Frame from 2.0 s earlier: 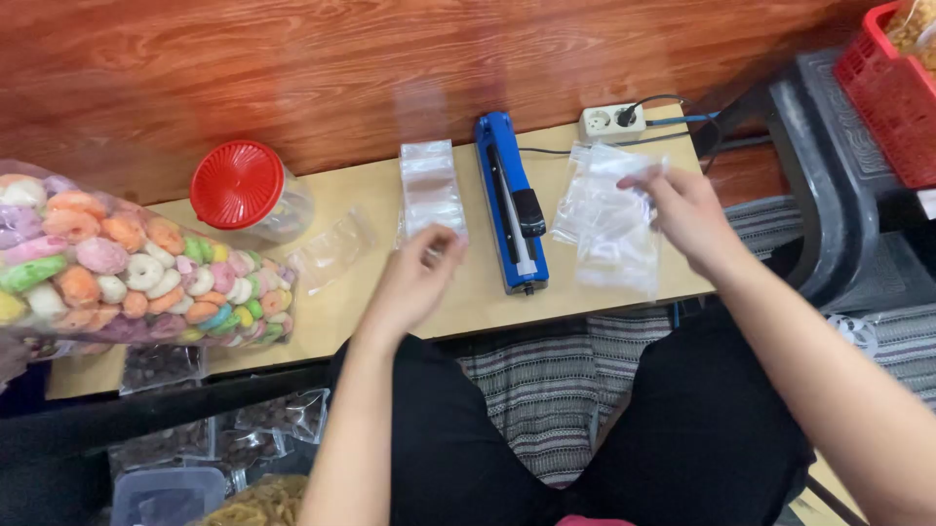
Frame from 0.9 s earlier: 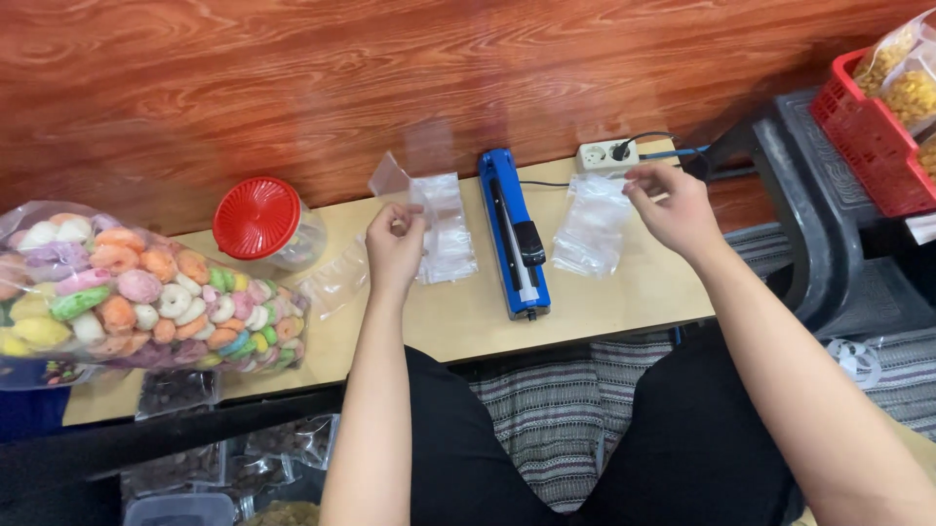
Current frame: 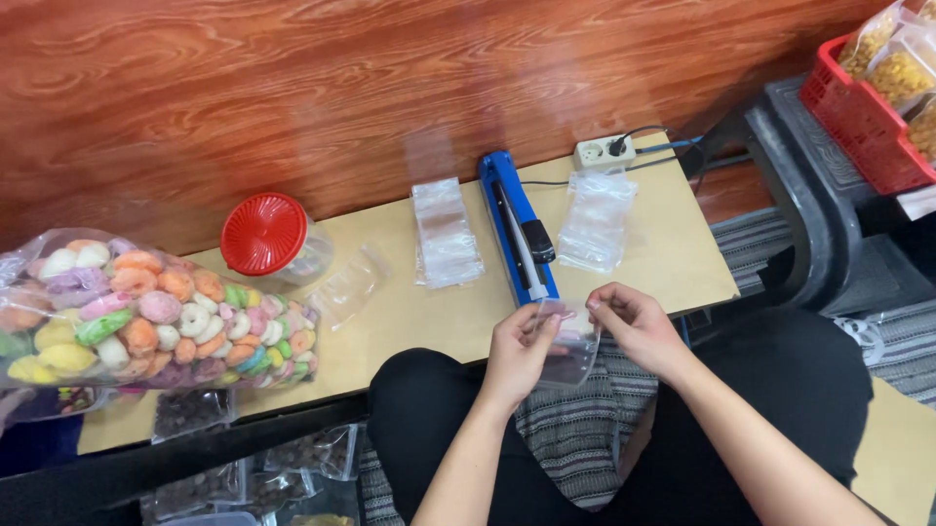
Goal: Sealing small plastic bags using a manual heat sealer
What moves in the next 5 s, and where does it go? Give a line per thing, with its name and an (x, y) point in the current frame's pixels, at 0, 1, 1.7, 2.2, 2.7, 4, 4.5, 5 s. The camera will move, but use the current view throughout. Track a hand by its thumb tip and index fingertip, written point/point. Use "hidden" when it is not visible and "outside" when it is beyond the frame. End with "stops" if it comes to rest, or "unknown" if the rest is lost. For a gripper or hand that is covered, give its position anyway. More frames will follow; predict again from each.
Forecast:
small clear plastic bag: (566, 342) (552, 306) (581, 323) (550, 323) (554, 321) (544, 321) (543, 321) (500, 344)
left hand: (558, 318)/(561, 305) (564, 319)/(550, 315) (570, 332)/(561, 320) (554, 319)/(551, 323) (571, 329)/(564, 328) (550, 353)/(551, 344) (573, 355)/(567, 358) (504, 323)/(476, 300)
right hand: (592, 302)/(584, 306) (604, 303)/(594, 294) (621, 281)/(609, 276) (557, 359)/(560, 334) (572, 343)/(564, 317) (589, 398)/(545, 332) (577, 345)/(546, 316) (545, 433)/(520, 373)

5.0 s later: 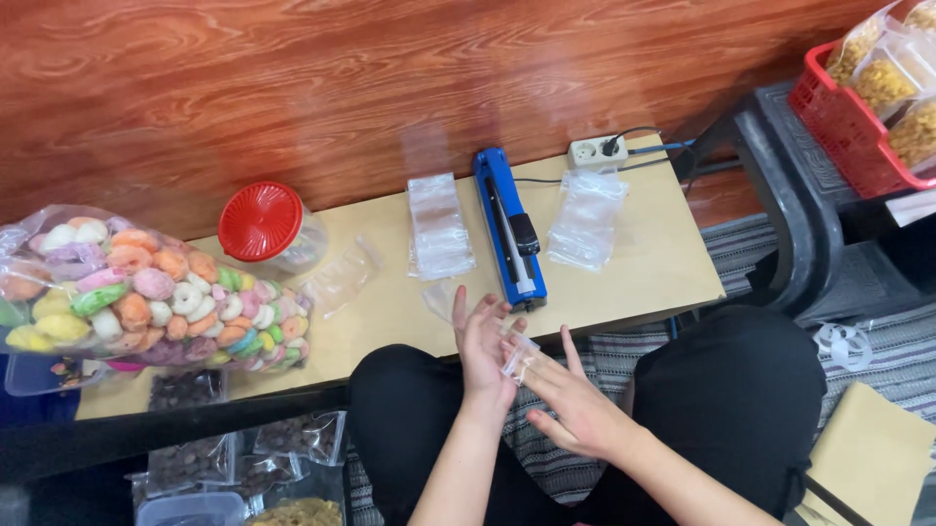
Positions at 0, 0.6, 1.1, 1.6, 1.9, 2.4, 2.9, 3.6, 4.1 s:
small clear plastic bag: (483, 329) (491, 317) (463, 314) (496, 287) (511, 282) (525, 283) (554, 309) (568, 274) (555, 221)
left hand: (488, 308)/(462, 286) (490, 304)/(512, 282) (461, 282)/(466, 293) (507, 265)/(531, 273) (541, 293)/(538, 313) (555, 311)/(547, 327) (550, 304)/(545, 325) (563, 313)/(556, 335) (545, 285)/(539, 307)
right hand: (521, 414)/(500, 356) (503, 413)/(491, 335) (522, 393)/(505, 351) (535, 313)/(534, 328) (552, 305)/(548, 319) (564, 310)/(561, 326) (564, 303)/(560, 318) (572, 265)/(570, 249) (562, 219)/(563, 198)

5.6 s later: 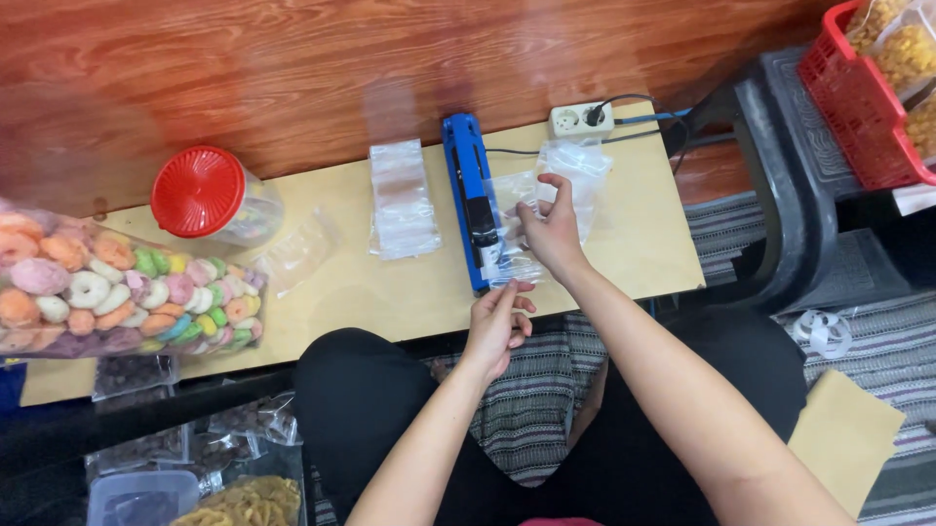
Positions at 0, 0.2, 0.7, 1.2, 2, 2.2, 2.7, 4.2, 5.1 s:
left hand: (516, 280)/(532, 286) (515, 280)/(532, 287) (483, 278)/(487, 286) (409, 223)/(409, 213) (454, 231)/(451, 210) (461, 234)/(459, 210) (476, 233)/(474, 205) (485, 246)/(482, 220) (490, 267)/(489, 245)
right hand: (520, 207)/(536, 181) (507, 216)/(507, 202) (511, 217)/(505, 198) stops

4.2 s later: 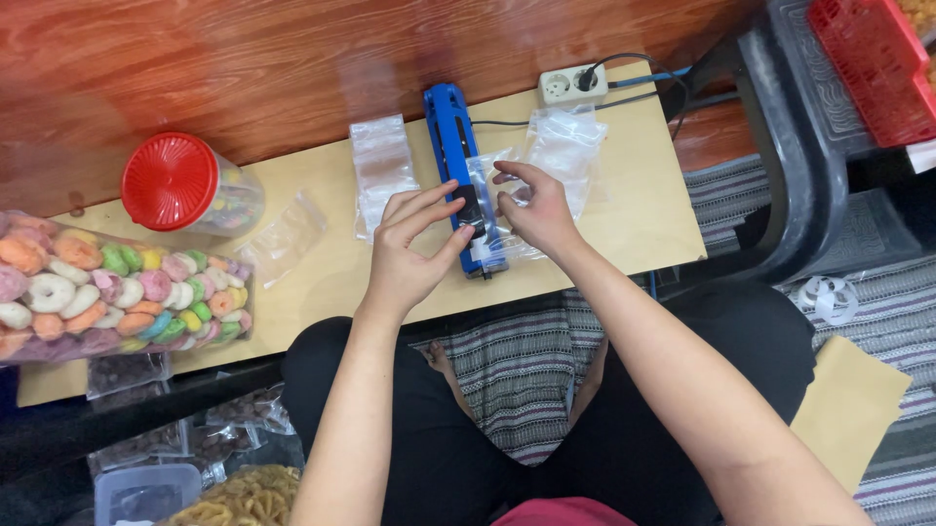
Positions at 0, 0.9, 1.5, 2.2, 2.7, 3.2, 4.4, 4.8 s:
small clear plastic bag: (503, 206) (503, 207) (503, 208) (506, 209) (507, 210) (510, 206) (533, 270) (523, 285)
left hand: (472, 228)/(466, 200) (479, 250)/(478, 226) (480, 258)/(477, 238) (482, 257)/(478, 236) (482, 256)/(478, 234) (391, 192)/(386, 176) (506, 275)/(498, 257) (493, 265)/(492, 252)
right hand: (502, 195)/(495, 167) (502, 196)/(494, 167) (506, 194)/(496, 166) (508, 194)/(500, 165) (510, 194)/(500, 163) (516, 190)/(504, 159) (539, 251)/(554, 215) (528, 265)/(543, 200)

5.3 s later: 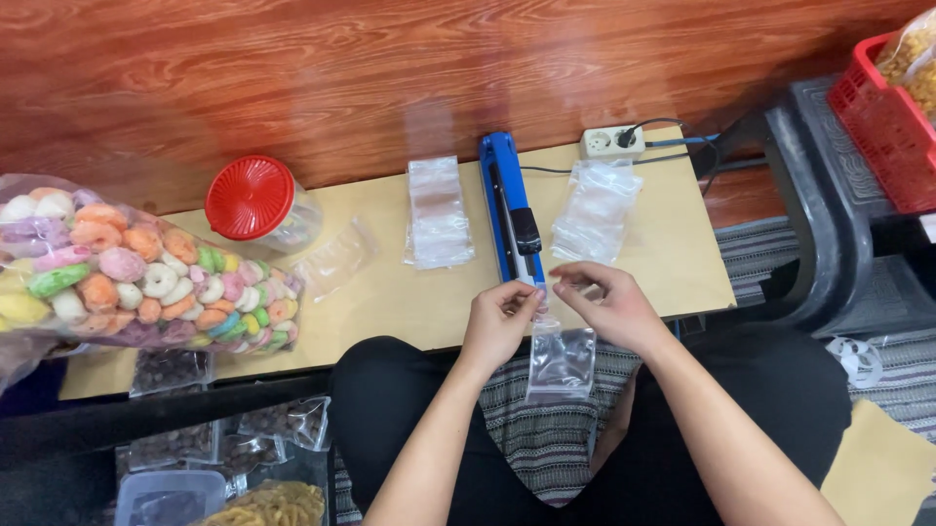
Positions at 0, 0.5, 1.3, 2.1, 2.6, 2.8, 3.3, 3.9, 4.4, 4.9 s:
small clear plastic bag: (560, 348) (568, 315) (583, 278) (580, 296) (574, 282) (573, 282) (556, 250) (546, 249) (545, 257) (537, 254)
left hand: (543, 294)/(546, 296) (550, 311)/(548, 305) (552, 287)/(550, 322) (567, 302)/(568, 299) (543, 294)/(548, 303) (549, 299)/(552, 306) (544, 299)/(548, 302) (493, 287)/(490, 276) (528, 320)/(481, 292) (490, 296)/(446, 258)
right hand: (556, 289)/(551, 269) (588, 259)/(583, 255) (600, 264)/(580, 237) (628, 240)/(615, 243) (597, 255)/(648, 217) (585, 255)/(585, 228) (568, 226)/(561, 192) (541, 238)/(543, 196) (552, 246)/(564, 211) (548, 242)/(556, 200)

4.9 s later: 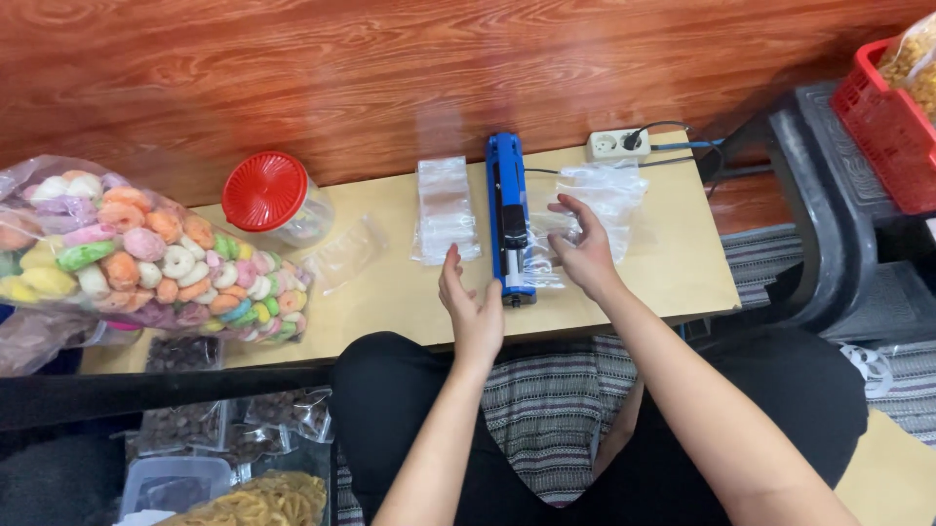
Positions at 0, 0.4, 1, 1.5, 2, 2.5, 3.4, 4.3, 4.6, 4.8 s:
left hand: (495, 287)/(453, 249) (516, 220)/(516, 196) (500, 304)/(485, 295) (561, 321)/(559, 306) (532, 302)/(542, 266) (526, 293)/(539, 279) (558, 325)/(563, 278) (513, 246)/(507, 221) stops
right hand: (554, 238)/(562, 196) (540, 235)/(544, 192) (544, 228)/(549, 197) (545, 229)/(546, 200) (542, 226)/(543, 207) (536, 226)/(534, 202) (548, 220)/(546, 189) (529, 235)/(540, 190) stops

